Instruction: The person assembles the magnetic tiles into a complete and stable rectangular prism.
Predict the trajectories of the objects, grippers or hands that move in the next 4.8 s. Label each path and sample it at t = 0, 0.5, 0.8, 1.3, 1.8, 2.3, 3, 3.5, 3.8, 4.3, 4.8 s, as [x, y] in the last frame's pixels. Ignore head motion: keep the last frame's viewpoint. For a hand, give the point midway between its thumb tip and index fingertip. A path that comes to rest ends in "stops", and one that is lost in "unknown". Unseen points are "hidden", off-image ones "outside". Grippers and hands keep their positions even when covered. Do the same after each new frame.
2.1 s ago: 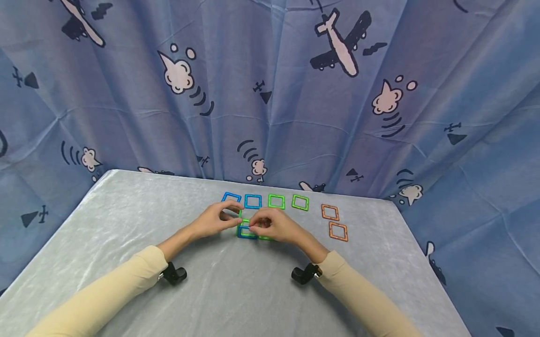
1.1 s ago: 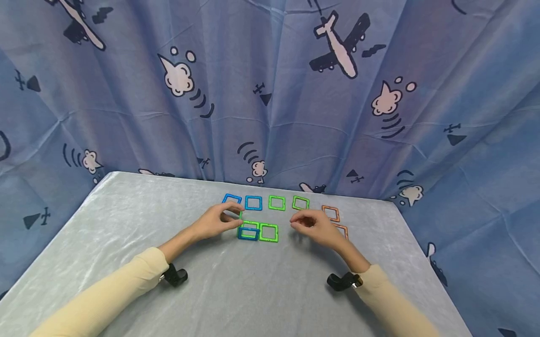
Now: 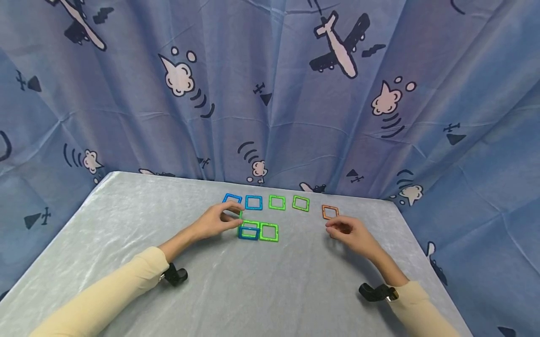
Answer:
orange and blue square magnetic tile: [339, 232] [339, 232] [339, 232] [339, 232] [339, 232] [339, 232] [339, 232] [339, 231] [337, 228] [328, 227] [314, 225]
right hand: [335, 228] [350, 228] [355, 229] [355, 234] [350, 238] [350, 240] [350, 239] [353, 233] [351, 227] [343, 225] [330, 221]

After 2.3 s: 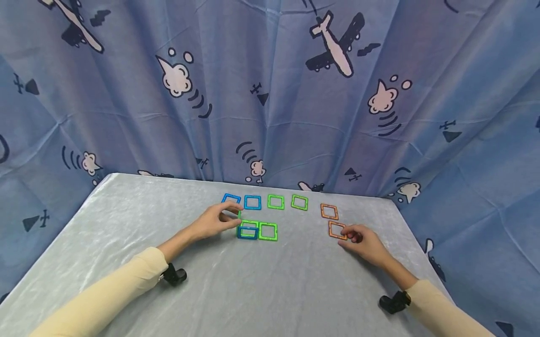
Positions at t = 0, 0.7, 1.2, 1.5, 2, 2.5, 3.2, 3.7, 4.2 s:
orange and blue square magnetic tile: [337, 230] [338, 231] [338, 229] [335, 226] [326, 226] [313, 223] [298, 226] [294, 230] [288, 234]
right hand: [348, 238] [348, 237] [351, 231] [350, 226] [341, 223] [329, 220] [313, 222] [309, 225] [303, 228]

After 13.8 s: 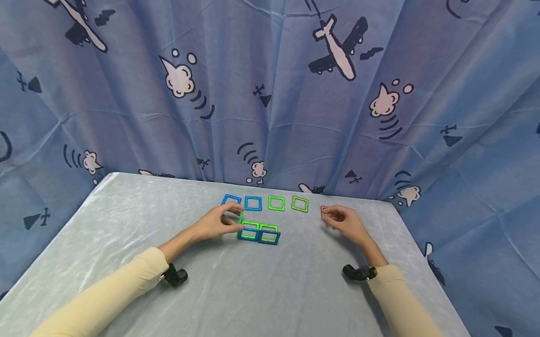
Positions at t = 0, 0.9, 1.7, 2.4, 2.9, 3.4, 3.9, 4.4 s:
green and blue magnetic tile assembly: [254, 230] [256, 230] [255, 232] [253, 235] [253, 237] [251, 238] [248, 239] [246, 240]
orange and blue square magnetic tile: [269, 238] [269, 238] [266, 243] [262, 248] [257, 251] [251, 253] [242, 253] [236, 253]
right hand: [332, 216] [295, 219] [284, 234] [282, 242] [281, 248] [279, 255] [271, 259] [266, 261]

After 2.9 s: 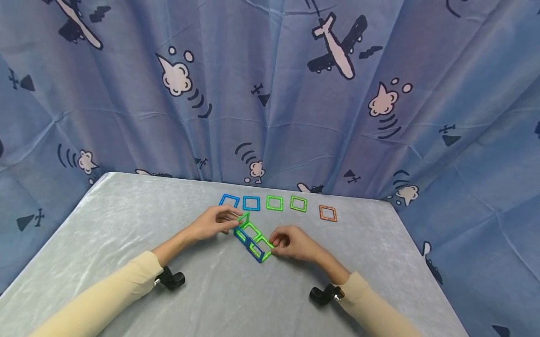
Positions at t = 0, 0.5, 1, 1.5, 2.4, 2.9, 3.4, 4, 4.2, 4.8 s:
orange and blue square magnetic tile: [256, 252] [249, 254] [240, 254] [235, 253] stops
right hand: [280, 248] [277, 255] [270, 259] [264, 261] [260, 261] [261, 260] [282, 240] [323, 225] [331, 222] [340, 217]

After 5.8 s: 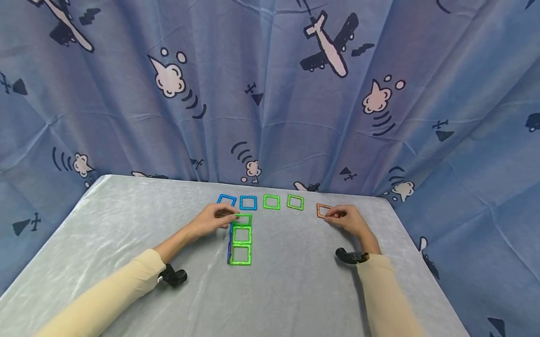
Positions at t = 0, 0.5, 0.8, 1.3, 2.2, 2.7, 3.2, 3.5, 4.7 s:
orange and blue square magnetic tile: [325, 212] [323, 211] [318, 213] [304, 215] [274, 226] [269, 228] [263, 229] [262, 230] [256, 229]
right hand: [334, 217] [332, 213] [332, 208] [318, 209] [291, 222] [285, 224] [278, 227] [277, 228] [267, 226]

